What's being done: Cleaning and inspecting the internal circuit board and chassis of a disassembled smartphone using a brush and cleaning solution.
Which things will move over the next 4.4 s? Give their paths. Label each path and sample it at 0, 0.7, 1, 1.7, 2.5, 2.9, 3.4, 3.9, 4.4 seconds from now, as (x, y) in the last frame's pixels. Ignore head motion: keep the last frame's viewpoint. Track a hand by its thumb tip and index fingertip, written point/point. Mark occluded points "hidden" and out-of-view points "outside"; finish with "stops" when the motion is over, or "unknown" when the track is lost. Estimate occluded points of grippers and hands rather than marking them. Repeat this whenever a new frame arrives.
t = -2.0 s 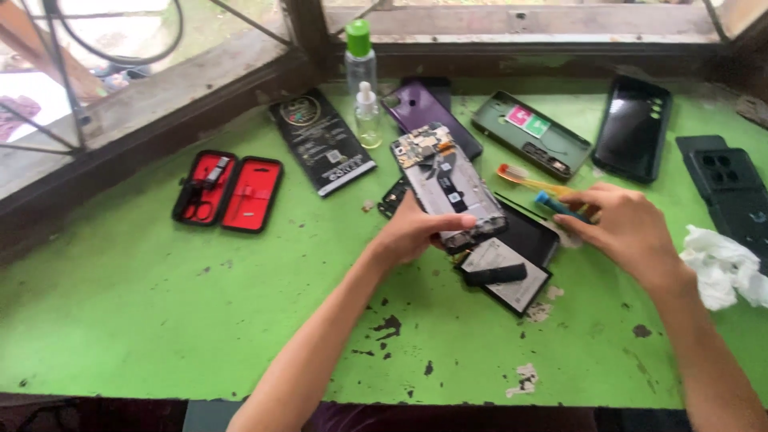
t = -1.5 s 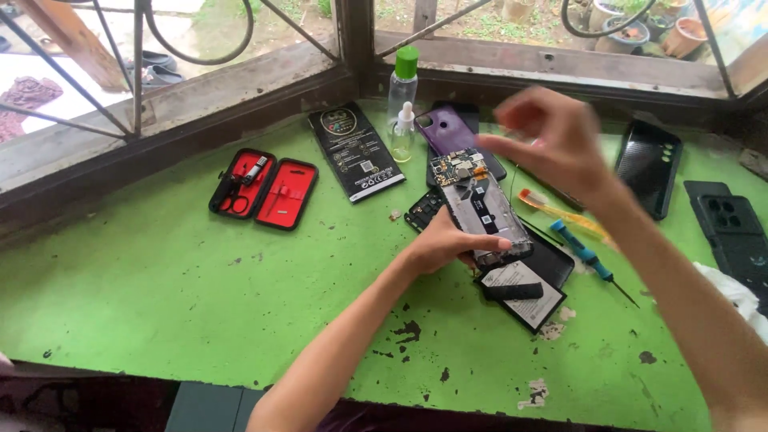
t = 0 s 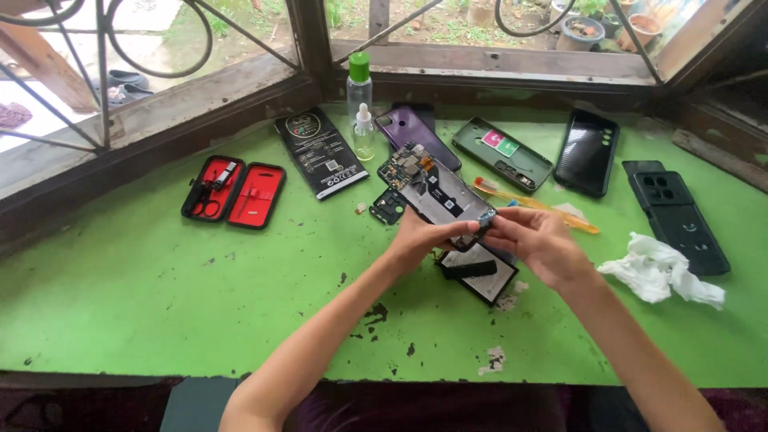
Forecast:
disassembled smartphone chassis: (436, 196) (443, 194) (447, 201) (433, 224) (436, 225) (433, 232) stops
left hand: (475, 231)/(458, 215) (394, 164)/(395, 163) (403, 189)/(397, 186) (387, 214)/(378, 207) (390, 220)/(383, 207) (365, 174)/(340, 151) (385, 155)/(351, 136) (376, 150)/(357, 145) (375, 151)/(357, 135)
right hand: (499, 221)/(489, 217) (504, 196)/(498, 194) (501, 186)/(495, 187) (484, 208)/(483, 205) (485, 209)/(482, 203) (497, 197)/(496, 194) (365, 132)/(387, 113) (349, 128)/(360, 121) (357, 126)/(369, 123)

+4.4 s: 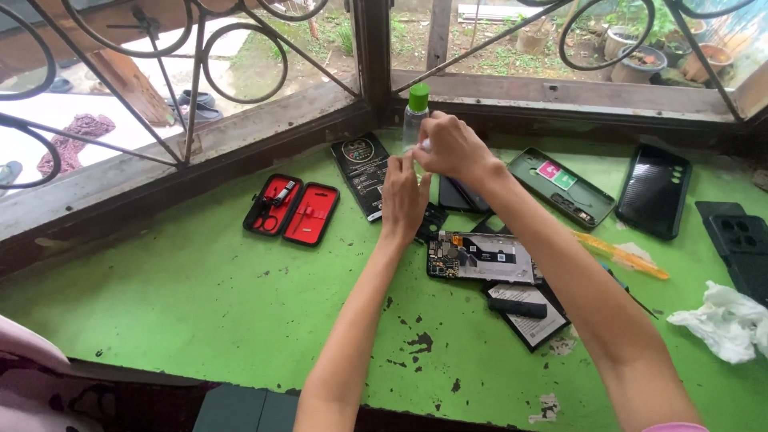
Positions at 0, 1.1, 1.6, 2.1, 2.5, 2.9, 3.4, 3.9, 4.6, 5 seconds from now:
small clear glass bottle: (419, 170) (423, 172) (421, 174) (418, 186) hidden hidden hidden hidden (406, 183) (411, 188)
white dropper cap with pipette: (425, 145) (427, 140) hidden hidden hidden (415, 150) hidden hidden (402, 147) (407, 156)
left hand: (429, 174)/(413, 158) (436, 169)/(423, 150) (442, 174)/(426, 150) (434, 176)/(415, 148) (426, 184)/(424, 190) (427, 176)/(422, 190) (421, 171)/(414, 198) (434, 181)/(412, 206) (431, 171)/(427, 163) (443, 192)/(433, 180)
right hand: (413, 149)/(425, 147) (413, 134)/(431, 133) (418, 141)/(421, 134) (399, 145)/(404, 138) (396, 159)/(402, 151) (389, 153)/(399, 139) (372, 127)/(403, 166) (375, 125)/(403, 167) (382, 158)/(408, 142) (394, 174)/(404, 158)

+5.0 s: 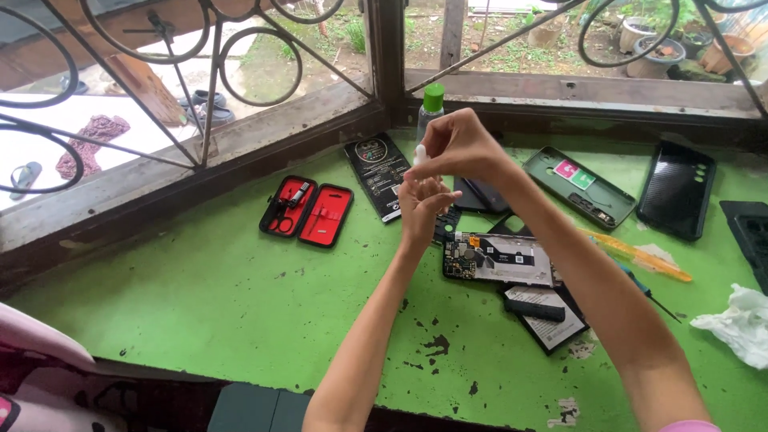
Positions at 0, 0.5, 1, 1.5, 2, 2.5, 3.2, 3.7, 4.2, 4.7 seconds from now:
small clear glass bottle: (424, 187) (427, 184) (429, 182) (426, 181) (425, 180) (428, 176) (430, 181) (429, 182) (427, 174) (433, 167)
white dropper cap with pipette: (420, 156) (428, 149) (436, 152) (431, 154) (429, 153) (438, 143) (436, 155) (438, 160) (447, 147) (541, 150)
left hand: (456, 191)/(446, 180) (453, 176)/(439, 165) (454, 172)/(435, 161) (454, 174)/(429, 161) (453, 173)/(425, 158) (453, 178)/(427, 160) (456, 177)/(430, 162) (456, 177)/(432, 162) (454, 175)/(431, 158) (459, 172)/(439, 160)
right hand: (407, 174)/(417, 158) (421, 158)/(420, 145) (428, 151)/(431, 131) (425, 154)/(425, 135) (423, 147)/(422, 133) (438, 132)/(437, 120) (432, 146)/(431, 137) (435, 145)/(437, 143) (449, 133)/(452, 127) (559, 131)/(551, 138)

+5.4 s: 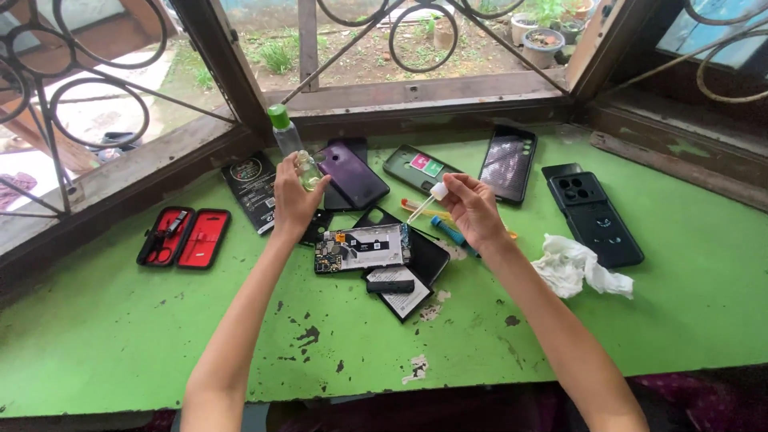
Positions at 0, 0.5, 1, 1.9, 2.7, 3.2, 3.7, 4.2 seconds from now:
white dropper cap with pipette: (439, 191) (449, 193) (455, 193) (439, 204) (429, 211) (429, 214) (435, 211) (445, 198)
left hand: (330, 174)/(300, 154) (416, 277)/(419, 220) (409, 269)/(410, 229) (408, 269)/(403, 232) (408, 274)/(403, 234) stops
right hand: (447, 177)/(447, 178) (458, 179)/(459, 183) (464, 177)/(468, 182) (439, 190)/(448, 190) (424, 199)/(436, 197) (425, 203)/(434, 201) (432, 199)/(442, 197) (442, 189)/(456, 190)

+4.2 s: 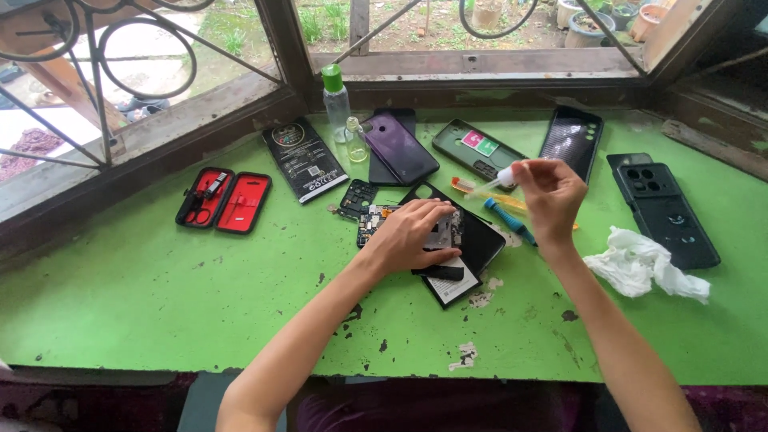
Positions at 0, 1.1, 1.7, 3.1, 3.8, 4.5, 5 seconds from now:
white dropper cap with pipette: (506, 176) (501, 164) (509, 168) (355, 113) (350, 120) stops
orange toothbrush: (510, 202) (510, 202) (510, 202) (510, 202) (505, 204) (512, 187) (512, 228)
right hand: (505, 166)/(519, 168) (497, 150)/(514, 152) (506, 151)/(522, 155) (352, 103)/(352, 95) (519, 201)/(526, 195) (522, 205)/(514, 188) (527, 242)/(516, 227)

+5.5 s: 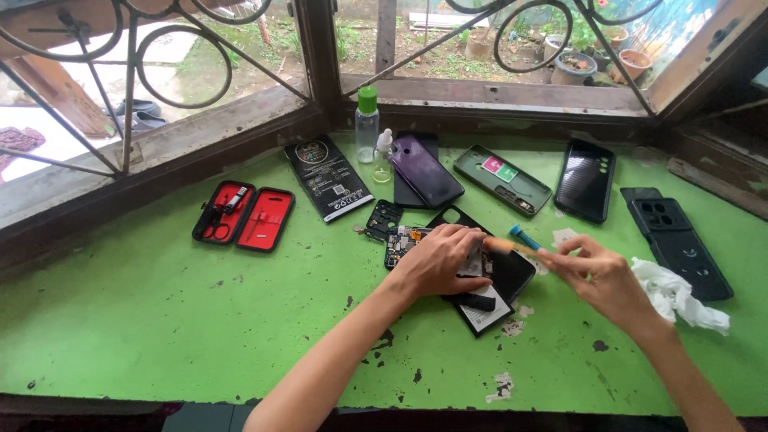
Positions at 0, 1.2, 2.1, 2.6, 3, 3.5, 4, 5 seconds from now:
right hand: (554, 272)/(542, 256) (556, 274)/(544, 257) (555, 272)/(545, 254) (546, 272)/(539, 250) (547, 275)/(543, 257) (561, 282)/(558, 260) (544, 272)/(542, 253) (548, 283)/(541, 261)

